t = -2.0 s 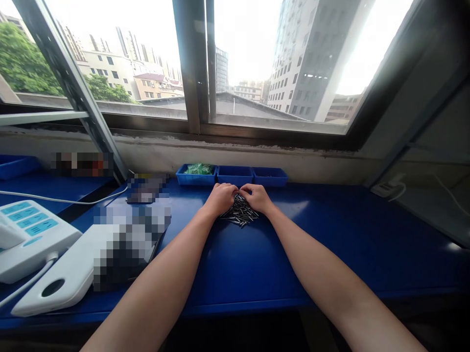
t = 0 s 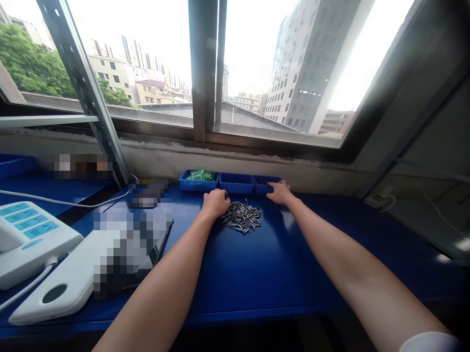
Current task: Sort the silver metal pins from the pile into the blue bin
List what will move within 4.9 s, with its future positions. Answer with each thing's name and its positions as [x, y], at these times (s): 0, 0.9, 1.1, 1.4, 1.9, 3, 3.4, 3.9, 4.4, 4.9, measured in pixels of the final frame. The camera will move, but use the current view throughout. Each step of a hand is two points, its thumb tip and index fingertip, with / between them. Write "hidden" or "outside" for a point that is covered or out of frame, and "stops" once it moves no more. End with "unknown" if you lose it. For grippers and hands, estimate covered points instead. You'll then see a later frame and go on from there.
silver metal pin: hidden hidden hidden hidden [243, 197] [253, 181] [269, 181] [268, 179] hidden hidden
left hand: [228, 198]/[228, 199] [227, 198]/[229, 198] [227, 198]/[229, 198] [229, 196]/[231, 196] [242, 198]/[243, 200] [228, 190]/[226, 189] [222, 199]/[223, 199] [228, 202]/[227, 205] [231, 197]/[231, 200] [232, 195]/[233, 197]
right hand: [268, 194]/[267, 183] [249, 190]/[246, 186] [245, 199]/[249, 201] [244, 196]/[245, 198] [244, 197]/[245, 201] [256, 190]/[255, 180] [263, 190]/[270, 181] [260, 194]/[269, 180] [260, 195]/[268, 180] [264, 195]/[265, 184]

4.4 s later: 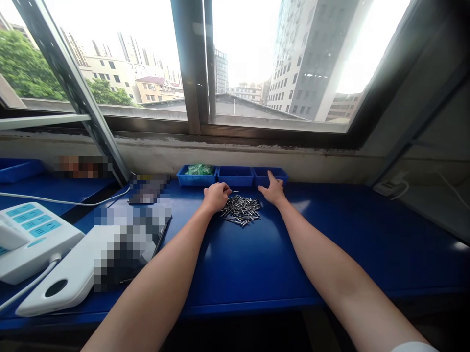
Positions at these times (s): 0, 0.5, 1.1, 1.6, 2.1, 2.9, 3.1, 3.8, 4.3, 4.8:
silver metal pin: [234, 191] [235, 188] [240, 190] [246, 179] [265, 171] hidden hidden hidden hidden hidden
silver metal pin: hidden hidden hidden hidden hidden [242, 190] [241, 187] [266, 169] hidden hidden
left hand: [229, 190]/[230, 193] [230, 188]/[232, 190] [235, 189]/[237, 191] [232, 184]/[233, 181] [233, 195]/[232, 196] [238, 189]/[237, 190] [235, 188]/[236, 190] [224, 193]/[216, 198] [219, 194]/[220, 195] [228, 191]/[223, 195]
right hand: [260, 187]/[268, 171] [263, 187]/[265, 175] [243, 191]/[241, 191] [252, 184]/[249, 178] [258, 187]/[262, 173] [245, 191]/[244, 194] [243, 190]/[241, 188] [259, 186]/[264, 171] [258, 186]/[263, 173] [244, 192]/[244, 196]

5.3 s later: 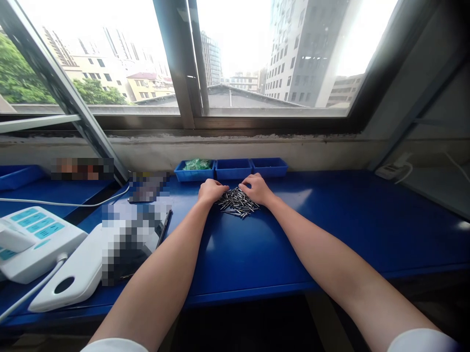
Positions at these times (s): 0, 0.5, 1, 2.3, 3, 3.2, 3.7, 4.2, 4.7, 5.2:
silver metal pin: hidden hidden hidden hidden [235, 185] [240, 182] [240, 177] [266, 161] hidden hidden
left hand: [228, 188]/[224, 190] [236, 173]/[232, 177] [236, 177]/[234, 182] [227, 193]/[224, 195] [235, 188]/[235, 189] [239, 183]/[239, 183] [235, 177]/[237, 176] [231, 185]/[228, 181] [238, 192]/[237, 191] [236, 189]/[237, 188]
right hand: [240, 185]/[241, 189] [237, 186]/[236, 187] [243, 177]/[240, 176] [236, 192]/[238, 190] [236, 188]/[234, 189] [240, 180]/[240, 184] [242, 175]/[240, 175] [259, 172]/[266, 161] [242, 188]/[245, 185] [240, 188]/[239, 190]

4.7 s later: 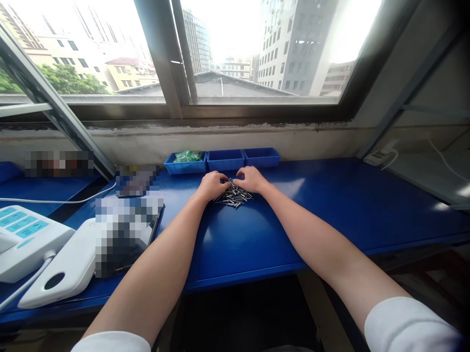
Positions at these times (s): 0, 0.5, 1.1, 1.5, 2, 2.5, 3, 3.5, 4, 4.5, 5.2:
silver metal pin: hidden [231, 178] [231, 170] [229, 168] [256, 152] hidden hidden hidden hidden hidden hidden
silver metal pin: hidden hidden hidden hidden hidden hidden hidden [230, 175] [231, 167] [231, 165] [241, 157]
left hand: [231, 183]/[229, 182] [229, 181]/[229, 179] [229, 172]/[231, 171] [224, 168]/[227, 170] [222, 173]/[222, 169] [224, 176]/[226, 175] [228, 177]/[229, 180] [229, 177]/[230, 176] [229, 168]/[231, 171] [225, 162]/[224, 174] [224, 170]/[223, 168]
right hand: [235, 179]/[237, 176] [233, 179]/[232, 181] [233, 164]/[236, 179] [234, 165]/[231, 166] [248, 162]/[255, 152] [248, 165]/[254, 155] [231, 182]/[234, 180] [232, 175]/[232, 175] [232, 161]/[236, 164] [236, 163]/[233, 166] [245, 160]/[245, 154]

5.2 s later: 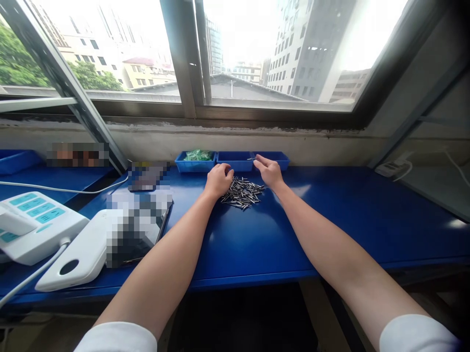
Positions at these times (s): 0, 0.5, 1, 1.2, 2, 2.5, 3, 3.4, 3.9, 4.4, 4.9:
silver metal pin: [251, 158] [268, 154] hidden hidden hidden hidden hidden hidden hidden hidden hidden
silver metal pin: hidden hidden hidden hidden [239, 172] [240, 172] [240, 172] [254, 159] [268, 153] hidden hidden
left hand: [233, 170]/[232, 169] [240, 182]/[240, 181] [241, 185]/[241, 187] [238, 182]/[239, 185] [237, 168]/[233, 179] [236, 170]/[236, 174] [237, 172]/[238, 174] [229, 169]/[229, 165] [230, 173]/[229, 172] [244, 182]/[236, 175] [236, 177]/[236, 176]
right hand: [254, 162]/[255, 156] [259, 165]/[266, 154] [249, 172]/[251, 167] [242, 184]/[241, 185] [242, 175]/[240, 177] [241, 174]/[241, 173] [245, 172]/[242, 172] [255, 167]/[253, 161] [260, 172]/[266, 157] [257, 174]/[264, 158] [238, 184]/[241, 178]

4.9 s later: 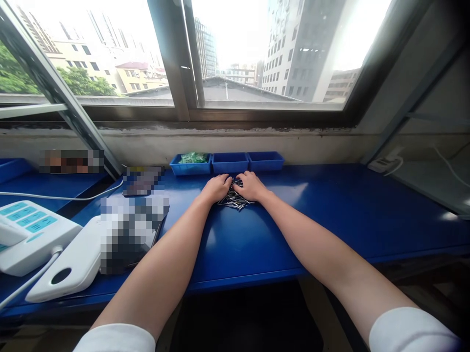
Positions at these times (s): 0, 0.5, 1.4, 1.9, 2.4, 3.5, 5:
silver metal pin: hidden hidden [239, 173] [236, 169] [235, 175] [256, 159] [260, 153]
left hand: [231, 178]/[232, 178] [231, 180]/[234, 183] [238, 177]/[239, 176] [238, 172]/[239, 172] [235, 175]/[239, 175] [218, 172]/[219, 169] [227, 178]/[227, 180]
right hand: [234, 185]/[236, 179] [234, 183]/[233, 184] [239, 169]/[239, 169] [238, 165]/[239, 168] [234, 175]/[238, 181] [254, 159]/[254, 158] [261, 157]/[259, 153]

